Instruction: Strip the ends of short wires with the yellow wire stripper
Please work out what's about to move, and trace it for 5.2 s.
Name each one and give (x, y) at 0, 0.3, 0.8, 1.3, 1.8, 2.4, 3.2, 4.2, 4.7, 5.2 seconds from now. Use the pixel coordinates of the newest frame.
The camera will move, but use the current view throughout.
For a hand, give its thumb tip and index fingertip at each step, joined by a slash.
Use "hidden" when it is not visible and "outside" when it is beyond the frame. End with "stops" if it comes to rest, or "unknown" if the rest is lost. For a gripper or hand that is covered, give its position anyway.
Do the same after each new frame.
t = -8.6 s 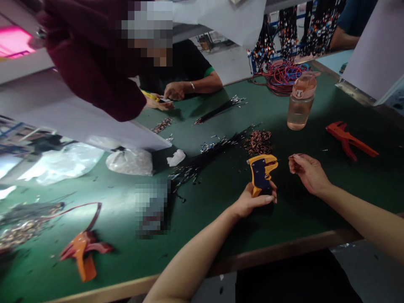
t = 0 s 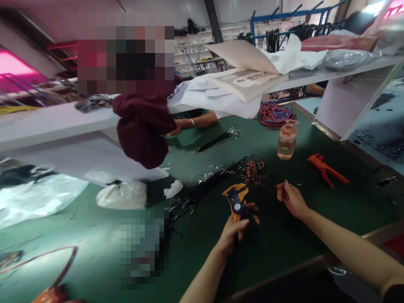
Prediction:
yellow and navy wire stripper: (237, 204) (244, 205) (251, 210) (252, 210) (251, 211) (249, 209) (250, 209) (247, 208) stops
short black wire: (283, 185) (283, 186) (283, 185) (283, 185) (282, 186) (283, 186) (282, 185) (285, 185) (288, 206) (282, 227)
left hand: (248, 220)/(253, 204) (253, 226)/(259, 207) (260, 234)/(265, 213) (261, 235)/(265, 214) (263, 229)/(263, 223) (263, 226)/(258, 226) (263, 231)/(262, 220) (261, 228)/(261, 217) (258, 223)/(257, 206) (260, 224)/(260, 209)
right hand: (286, 180)/(277, 188) (286, 181)/(281, 189) (285, 180)/(281, 188) (284, 180)/(281, 187) (285, 181)/(280, 189) (285, 181)/(280, 188) (284, 182)/(280, 189) (286, 180)/(282, 188) (278, 204)/(270, 207) (269, 228)/(260, 224)

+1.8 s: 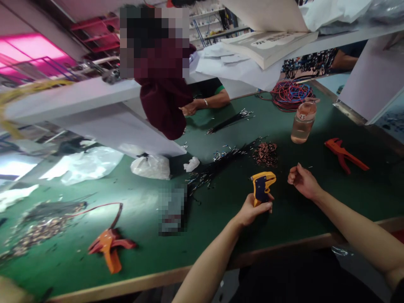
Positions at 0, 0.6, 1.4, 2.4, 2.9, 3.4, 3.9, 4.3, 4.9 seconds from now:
yellow and navy wire stripper: (261, 189) (260, 187) (261, 186) (258, 186) (255, 182) (257, 184) (256, 183) (255, 184) (249, 180)
short black wire: (294, 168) (294, 168) (294, 168) (297, 167) (300, 186) (292, 204) (293, 205) (293, 205) (304, 197)
left hand: (273, 205)/(273, 201) (273, 202)/(268, 203) (274, 206)/(272, 198) (272, 204)/(271, 195) (268, 199)/(267, 186) (270, 201)/(270, 189) (269, 197)/(268, 191) (270, 194)/(265, 199) (265, 193)/(263, 192)
right hand: (297, 164)/(291, 171) (297, 163)/(291, 171) (297, 164)/(291, 172) (299, 162)/(293, 170) (289, 184)/(280, 186) (279, 204)/(271, 200) (279, 205)/(271, 201) (281, 205)/(273, 200) (292, 194)/(281, 196)

